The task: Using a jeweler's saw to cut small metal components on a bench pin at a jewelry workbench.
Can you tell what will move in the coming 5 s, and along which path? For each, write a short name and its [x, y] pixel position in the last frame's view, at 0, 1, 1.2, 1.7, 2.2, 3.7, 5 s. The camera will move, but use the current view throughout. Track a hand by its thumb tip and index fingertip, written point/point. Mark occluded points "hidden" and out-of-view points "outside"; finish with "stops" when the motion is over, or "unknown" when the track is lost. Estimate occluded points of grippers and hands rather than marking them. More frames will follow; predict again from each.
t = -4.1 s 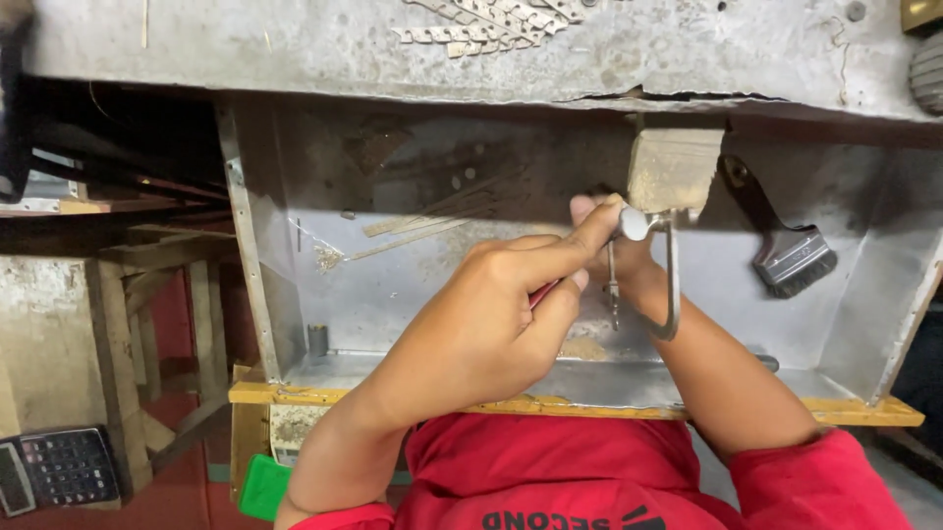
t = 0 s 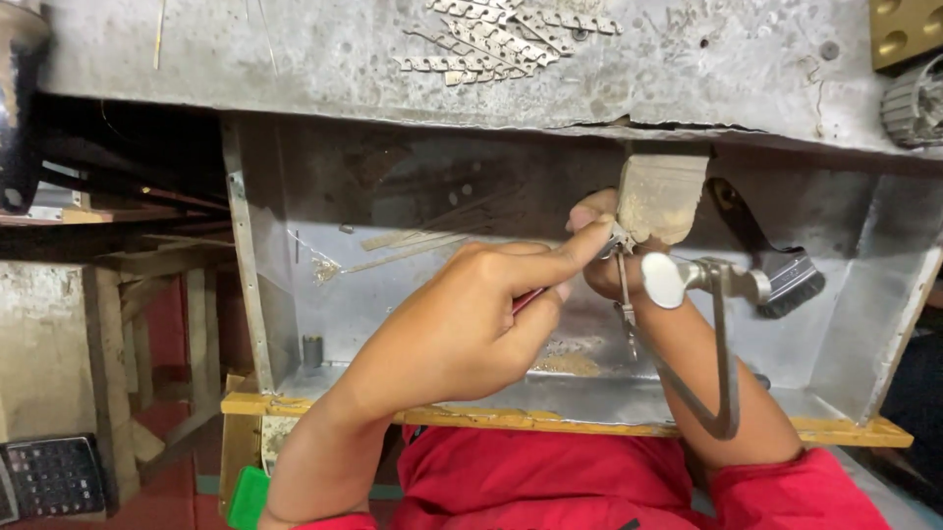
jeweler's saw: [722, 353] [665, 316] [716, 338] [722, 342] [662, 303] [685, 312] [661, 294]
red-handled pliers: [535, 293] [534, 302] [533, 305] [535, 322] stops
small silver metal piece: [620, 236] [612, 236] [610, 237] [612, 237] hidden [600, 234] hidden
left hand: [544, 296]/[611, 232] [547, 303]/[609, 229] [556, 302]/[602, 235] [556, 308]/[598, 236] [564, 305]/[597, 239] [561, 313]/[595, 236] [552, 316]/[595, 240]
right hand: [596, 218]/[627, 229] [583, 230]/[587, 241] [578, 220]/[569, 231] [571, 219]/[571, 247] [562, 218]/[567, 245] [578, 212]/[574, 234] [571, 219]/[570, 242]

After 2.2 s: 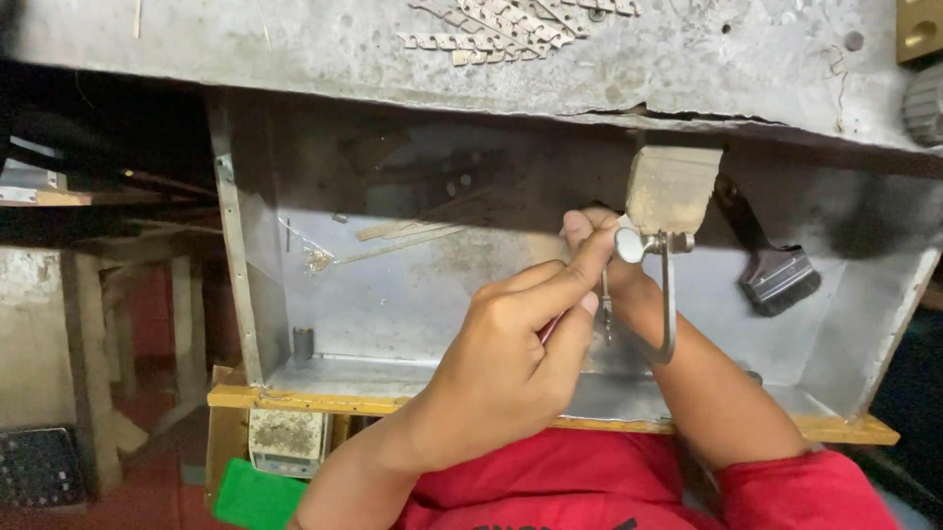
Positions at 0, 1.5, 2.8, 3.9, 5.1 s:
jeweler's saw: [667, 302] [690, 311] [666, 292] [664, 288] [688, 302]

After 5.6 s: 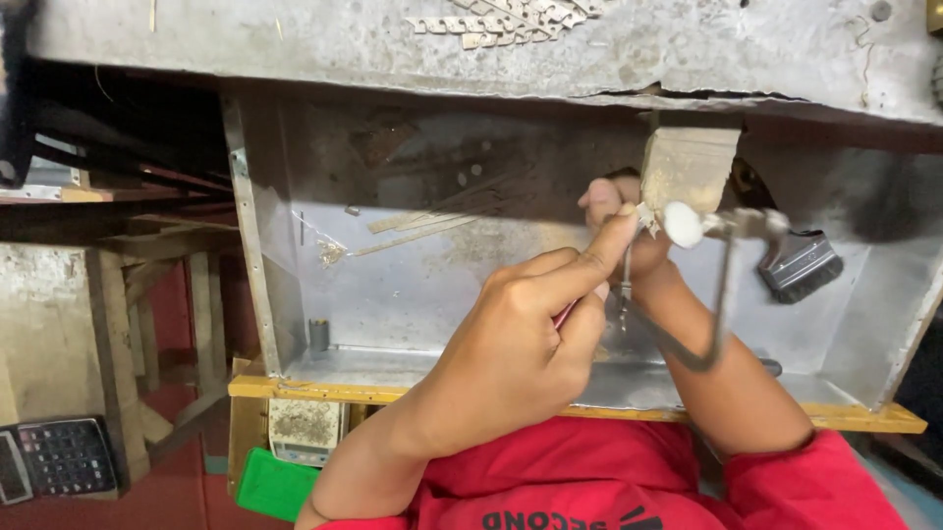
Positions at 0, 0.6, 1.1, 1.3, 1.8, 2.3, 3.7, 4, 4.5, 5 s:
jeweler's saw: [722, 294] [695, 295] [706, 298] [676, 279] [729, 310] [690, 271] [661, 242] [657, 222] [652, 222] [752, 288]
red-handled pliers: [567, 309] [568, 313] [568, 315] [570, 317] [567, 316] [566, 317] [575, 321] [588, 317] [596, 317] [590, 329]
small silver metal piece: [645, 216] [643, 218] [642, 220] [643, 220] [647, 222] hidden [653, 244] [665, 245] stops
left hand: [591, 293]/[637, 217] [586, 301]/[637, 221] [587, 302]/[637, 223] [586, 305]/[640, 224] [585, 304]/[637, 223] [584, 304]/[636, 224] [601, 324]/[646, 242] [608, 329]/[656, 243] [606, 327]/[646, 248] [608, 330]/[648, 263]
right hand: [599, 186]/[588, 210] [597, 192]/[593, 218] [604, 185]/[599, 204] [597, 196]/[606, 226] [605, 179]/[596, 203] [601, 186]/[605, 215] [598, 221]/[607, 247] [608, 219]/[617, 244] [599, 226]/[604, 245] [623, 224]/[617, 249]

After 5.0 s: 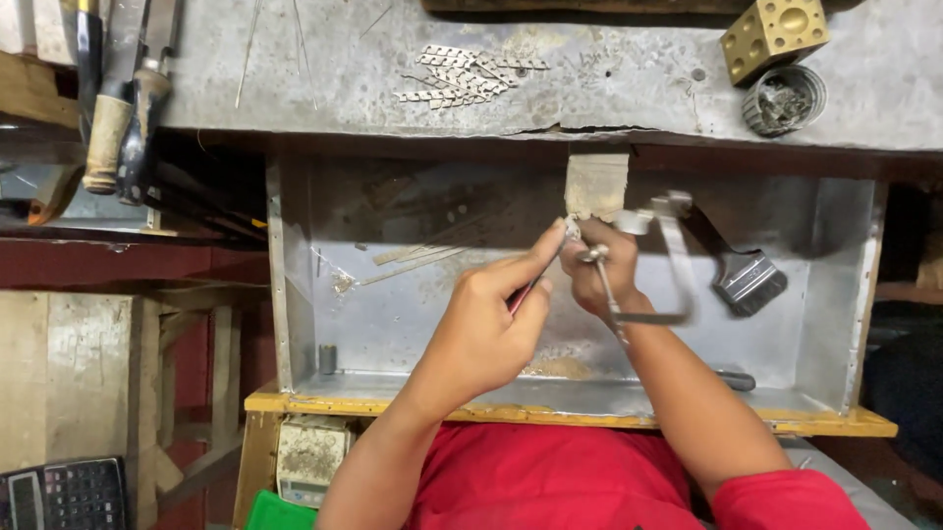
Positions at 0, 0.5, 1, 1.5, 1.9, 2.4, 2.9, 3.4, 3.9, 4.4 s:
jeweler's saw: [675, 280] [775, 270] [773, 261] [743, 304] [647, 295] [666, 270] [881, 344] [787, 290] [766, 270] [764, 270]
red-handled pliers: [526, 291] [526, 314] [517, 271] [471, 303] [453, 318] [449, 335] [440, 334] [519, 274] [515, 257] [544, 294]
small silver metal piece: [572, 228] [570, 252] hidden hidden hidden hidden hidden [560, 286] [573, 265] [584, 246]
left hand: [539, 292]/[561, 240] [538, 311]/[566, 261] [524, 300]/[553, 255] [501, 302]/[516, 303] [489, 327]/[488, 330] [470, 339]/[472, 352] [465, 336]/[470, 347] [550, 295]/[550, 304] [543, 272]/[546, 230] [540, 305]/[572, 238]
right hand: [569, 236]/[570, 258] [572, 253]/[576, 247] [583, 242]/[582, 250] [537, 273]/[539, 284] [525, 302]/[530, 322] [606, 275]/[610, 259] [650, 234]/[635, 253] [568, 269]/[560, 280] [578, 246]/[576, 256] [599, 236]/[607, 248]

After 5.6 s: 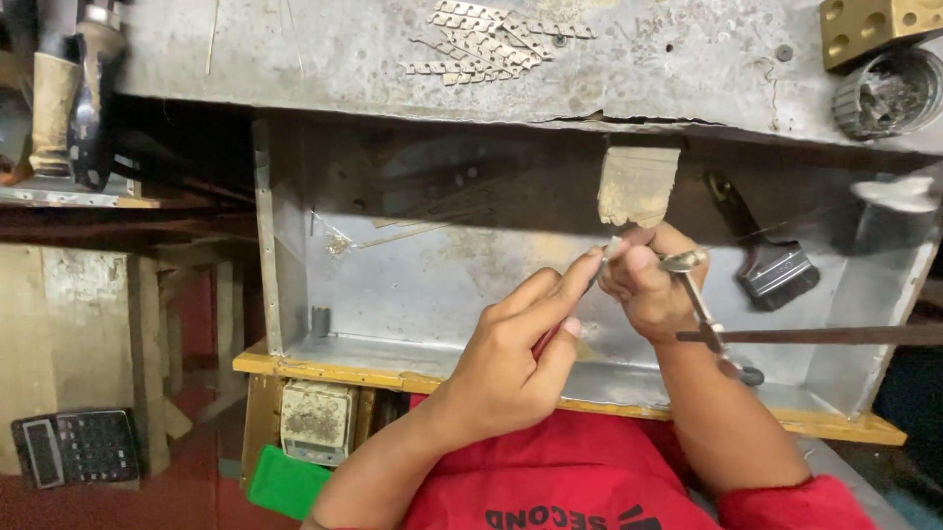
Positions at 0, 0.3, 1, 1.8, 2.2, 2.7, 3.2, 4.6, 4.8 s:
jeweler's saw: [796, 333] [685, 286] [701, 306] [689, 313] [670, 308] [655, 305] [696, 354] [643, 296] [673, 334]
red-handled pliers: [557, 324] [544, 311] [540, 303] [538, 300] [532, 304] stops
small silver metal piece: [613, 246] [598, 221] [596, 212] stops
left hand: [564, 322]/[599, 255] [557, 303]/[588, 224] [555, 296]/[588, 216] [554, 293]/[588, 218] [550, 294]/[583, 219] [552, 295]/[584, 221] [553, 295]/[586, 215] [549, 295]/[586, 226] [545, 296]/[584, 218]
right hand: [632, 251]/[619, 262] [584, 246]/[602, 263] [566, 215]/[592, 239] [565, 214]/[583, 241] [560, 212]/[582, 240] [560, 209]/[587, 239] [579, 205]/[617, 204] [572, 212]/[588, 234] [573, 203]/[594, 222]

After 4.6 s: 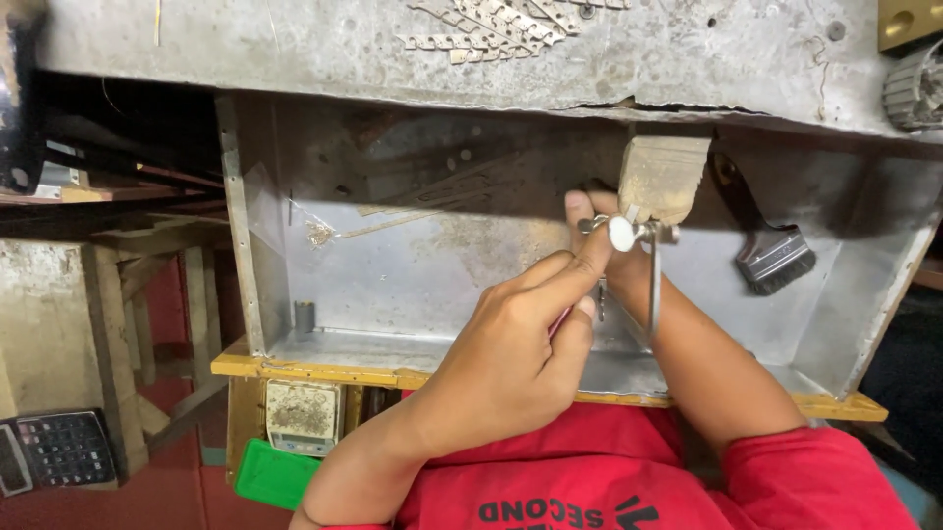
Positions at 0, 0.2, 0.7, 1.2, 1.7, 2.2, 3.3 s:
jeweler's saw: [653, 287] [683, 326] [653, 282] [684, 318] outside [919, 311] [669, 299]
red-handled pliers: [558, 319] [558, 317] [560, 316] [571, 309] [583, 300] [579, 300] [557, 308]
small silver metal piece: [631, 212] [629, 214] [634, 212] [646, 212] [649, 209] [649, 209] [640, 218]
left hand: [580, 308]/[621, 229] [574, 308]/[620, 221] [576, 308]/[622, 230] [593, 305]/[634, 220] [605, 300]/[635, 217] [601, 299]/[636, 215] [573, 305]/[629, 226]
right hand: [578, 198]/[594, 221] [579, 188]/[601, 208] [569, 196]/[606, 229] [598, 240]/[597, 224] [757, 207]/[741, 253] [700, 218]/[691, 255] [572, 200]/[616, 227]

